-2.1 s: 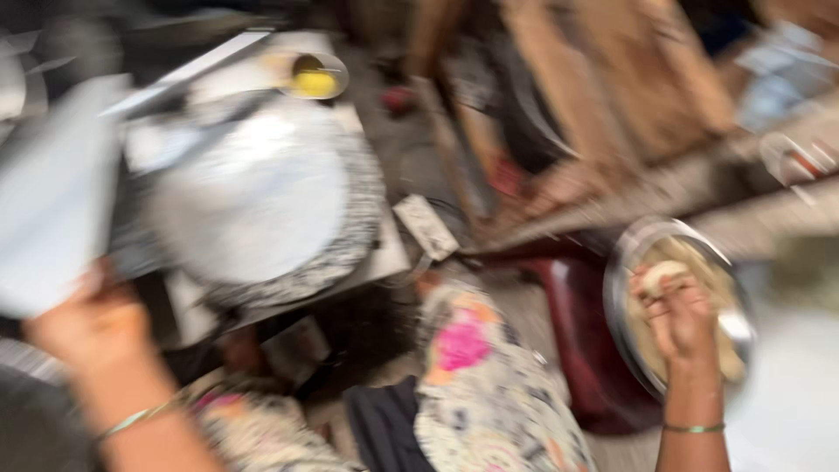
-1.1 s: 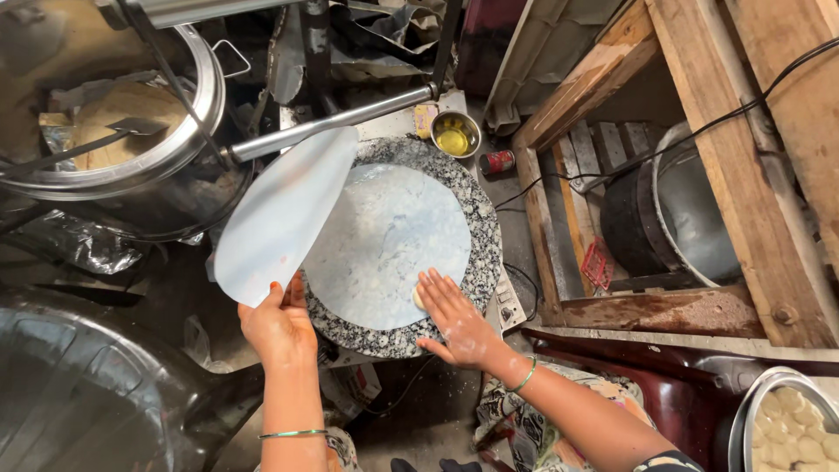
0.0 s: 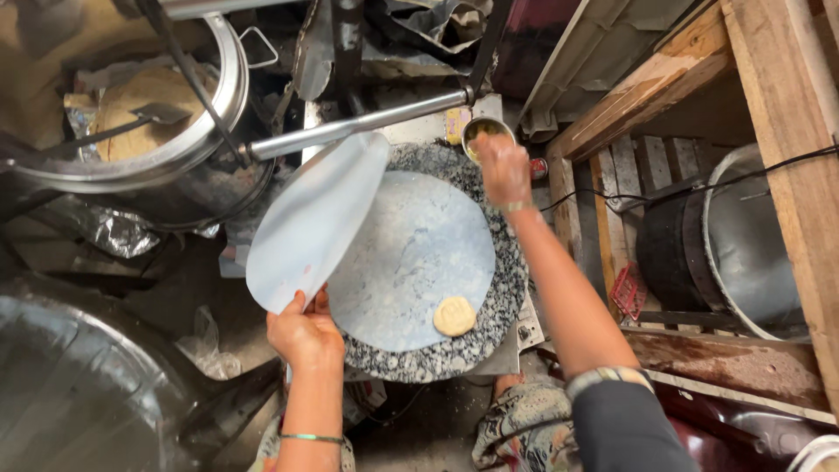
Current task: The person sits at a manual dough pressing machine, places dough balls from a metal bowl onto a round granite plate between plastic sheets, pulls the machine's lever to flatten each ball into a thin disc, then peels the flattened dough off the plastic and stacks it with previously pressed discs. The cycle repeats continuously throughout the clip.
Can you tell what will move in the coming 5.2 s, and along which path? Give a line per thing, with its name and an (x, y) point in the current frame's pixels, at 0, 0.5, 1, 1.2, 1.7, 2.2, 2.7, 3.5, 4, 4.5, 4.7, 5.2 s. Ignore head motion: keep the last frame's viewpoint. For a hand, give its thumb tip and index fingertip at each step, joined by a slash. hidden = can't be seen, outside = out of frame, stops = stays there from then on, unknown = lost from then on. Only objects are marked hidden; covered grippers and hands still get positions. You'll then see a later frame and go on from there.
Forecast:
round translucent plastic sheet: (315, 223) (298, 226) (336, 236) (349, 249) (386, 302) (280, 212) (309, 204) (307, 203) (305, 207) (304, 206) (302, 206) (425, 240)
pale dough piece: (454, 316) (454, 316) (454, 316) (454, 316) (451, 320) (448, 324) (434, 276) (410, 250) (407, 256) (412, 233) (420, 224) (420, 235)
left hand: (297, 292)/(287, 273) (274, 306)/(267, 286) (271, 304)/(276, 287) (272, 304)/(272, 296) (316, 303)/(325, 292) (243, 300)/(250, 288) (274, 292)/(279, 278) (268, 291)/(273, 272) (266, 296)/(272, 279) (253, 294)/(255, 274) (244, 288)/(253, 274) (382, 316)/(405, 290)
right hand: (475, 144)/(471, 153) (355, 337)/(385, 280) (365, 349)/(387, 293) (458, 333)/(483, 281) (425, 340)/(439, 277) (442, 314)/(457, 307) (441, 295)/(450, 273) (400, 267)/(396, 228) (401, 287)/(420, 243) (377, 248)/(382, 208) (383, 264)/(376, 228) (522, 332)/(487, 343)

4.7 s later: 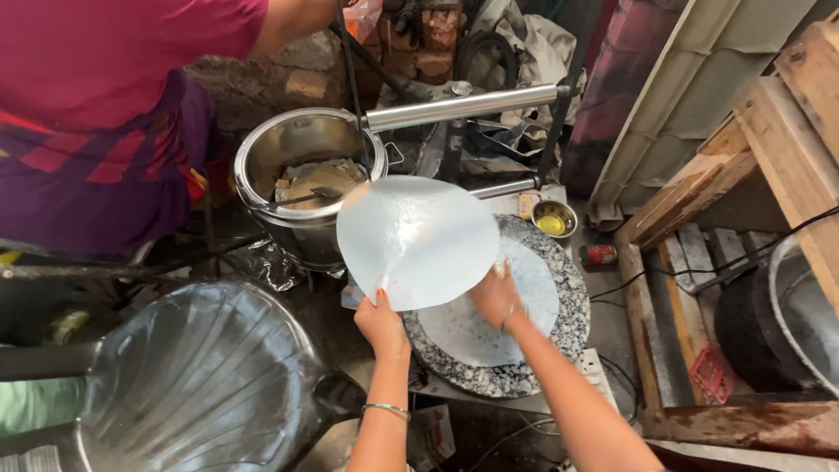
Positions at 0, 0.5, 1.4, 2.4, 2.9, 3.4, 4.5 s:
round translucent plastic sheet: (417, 241) (500, 269) (492, 291) stops
pale dough piece: (497, 269) (495, 278) (492, 296) stops
steel roller lever frame: (461, 106) (461, 106) (461, 106) (459, 112) hidden hidden (492, 298)
left hand: (378, 282)/(384, 276) (466, 314)/(484, 296) (558, 323)/(525, 268) (477, 131)/(465, 91) unknown
right hand: (467, 294)/(463, 269) (581, 355)/(551, 367) (577, 328)/(564, 332) (544, 318)/(535, 326) (565, 320)/(554, 325) (735, 403)/(727, 402) outside

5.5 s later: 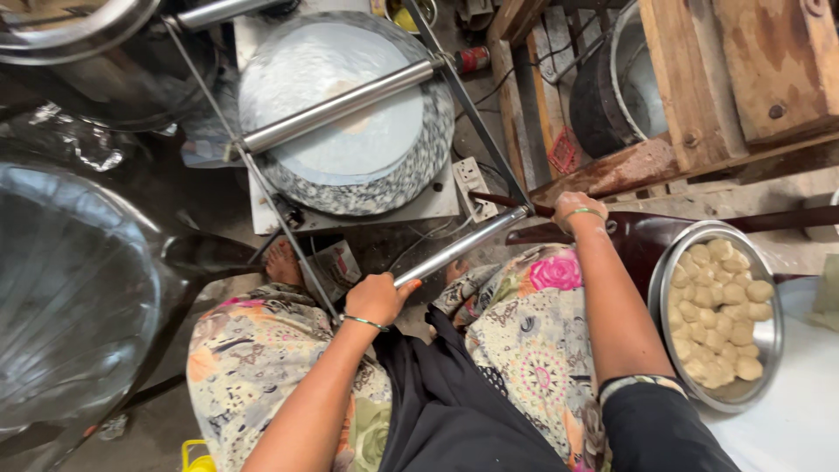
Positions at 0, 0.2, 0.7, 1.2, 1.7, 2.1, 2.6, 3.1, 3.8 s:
right hand: (555, 218)/(564, 207) (555, 220)/(567, 211) (555, 218)/(565, 211) (555, 216)/(562, 211) (561, 213)/(564, 209) (565, 218)/(565, 215) (558, 216)/(559, 210) (584, 218)/(588, 212) (594, 211)/(595, 207)

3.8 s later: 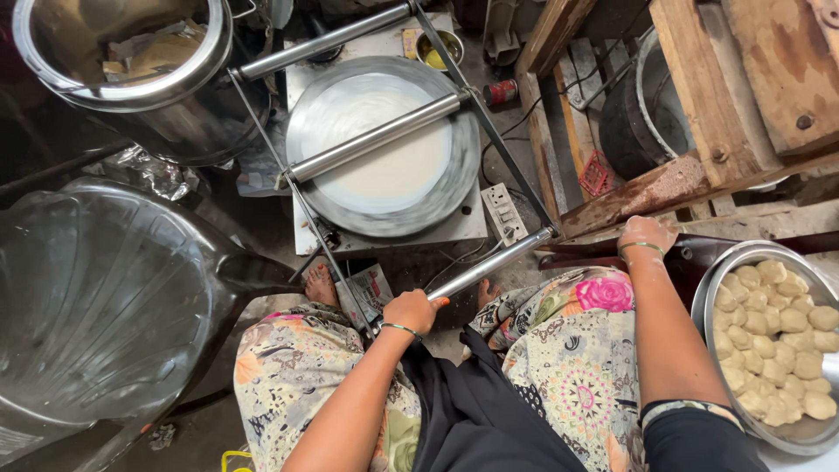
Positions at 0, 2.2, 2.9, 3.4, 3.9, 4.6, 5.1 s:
round translucent plastic sheet: (380, 142) (380, 142) (376, 139) (339, 140) (198, 132) outside outside
round translucent plastic sheet: (380, 144) (380, 144) (380, 144) (389, 123) (383, 145) (265, 93) (116, 230)
pale dough piece: (384, 144) (384, 144) (384, 144) (384, 144) (384, 144) (274, 102) (131, 232)
steel roller lever frame: (378, 135) (360, 13) (333, 27) stops
left hand: (448, 298)/(420, 309) (366, 16)/outside (378, 163)/(373, 159) (362, 158)/(346, 169) (173, 181)/(165, 167) outside outside
right hand: (631, 233)/(632, 229) (433, 153)/(451, 145) (439, 151)/(452, 140) (374, 187)/(377, 185) (447, 146)/(466, 147) (331, 101)/(324, 94) (201, 223)/(210, 209)

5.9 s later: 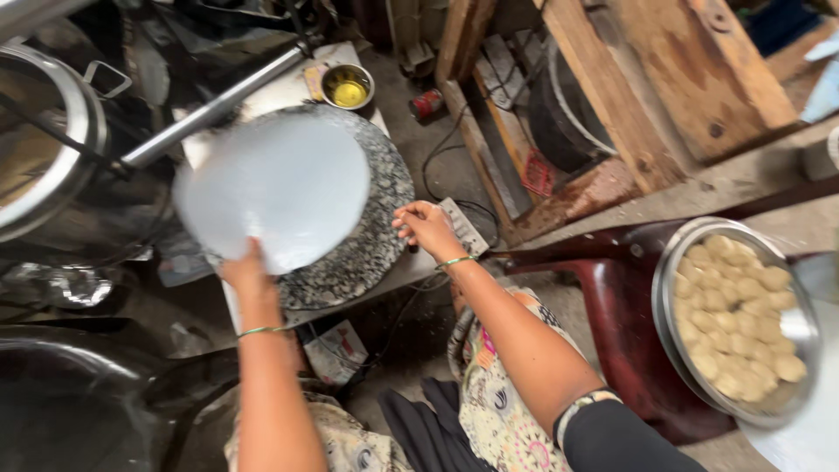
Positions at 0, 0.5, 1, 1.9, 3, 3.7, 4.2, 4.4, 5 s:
round translucent plastic sheet: (273, 190) (311, 197) (311, 199) (318, 206) stops
left hand: (252, 229)/(238, 224) (312, 247)/(324, 259) (283, 255)/(264, 260) (309, 253)/(302, 234) (313, 269)/(299, 251) (338, 268)/(320, 263) (345, 293)/(330, 282) (345, 302)/(329, 287) (454, 355)/(449, 338)
right hand: (402, 214)/(397, 215) (383, 209)/(379, 209) (325, 243)/(323, 197) (317, 78)/(343, 96) (280, 240)/(260, 205) (752, 284)/(751, 270) outside outside outside

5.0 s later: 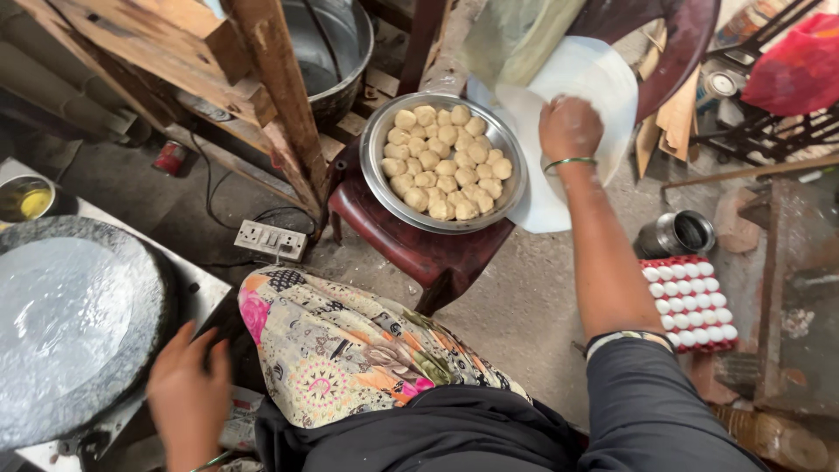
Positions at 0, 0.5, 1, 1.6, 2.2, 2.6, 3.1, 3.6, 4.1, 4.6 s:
round white plastic sheet: (551, 131) (309, 240) (98, 341) (82, 381) (104, 378) (83, 382) (40, 398) outside outside outside
pale dough ball: hidden hidden hidden hidden hidden (407, 152) (442, 134) (114, 253) (54, 296) (57, 302)
left hand: (220, 345)/(209, 335) (214, 285)/(281, 282) (105, 413)/(126, 392) (66, 454)/(66, 442) (82, 441)/(84, 431) (79, 453)/(80, 440) outside/(41, 464) outside outside outside
right hand: (543, 106)/(552, 115) (311, 138)/(296, 148) (117, 262)/(125, 257) (145, 387)/(98, 344) (276, 222)/(264, 220) (400, 172)/(400, 154) (443, 126)/(436, 130) (118, 254)/(108, 241) (42, 307)/(5, 277) outside

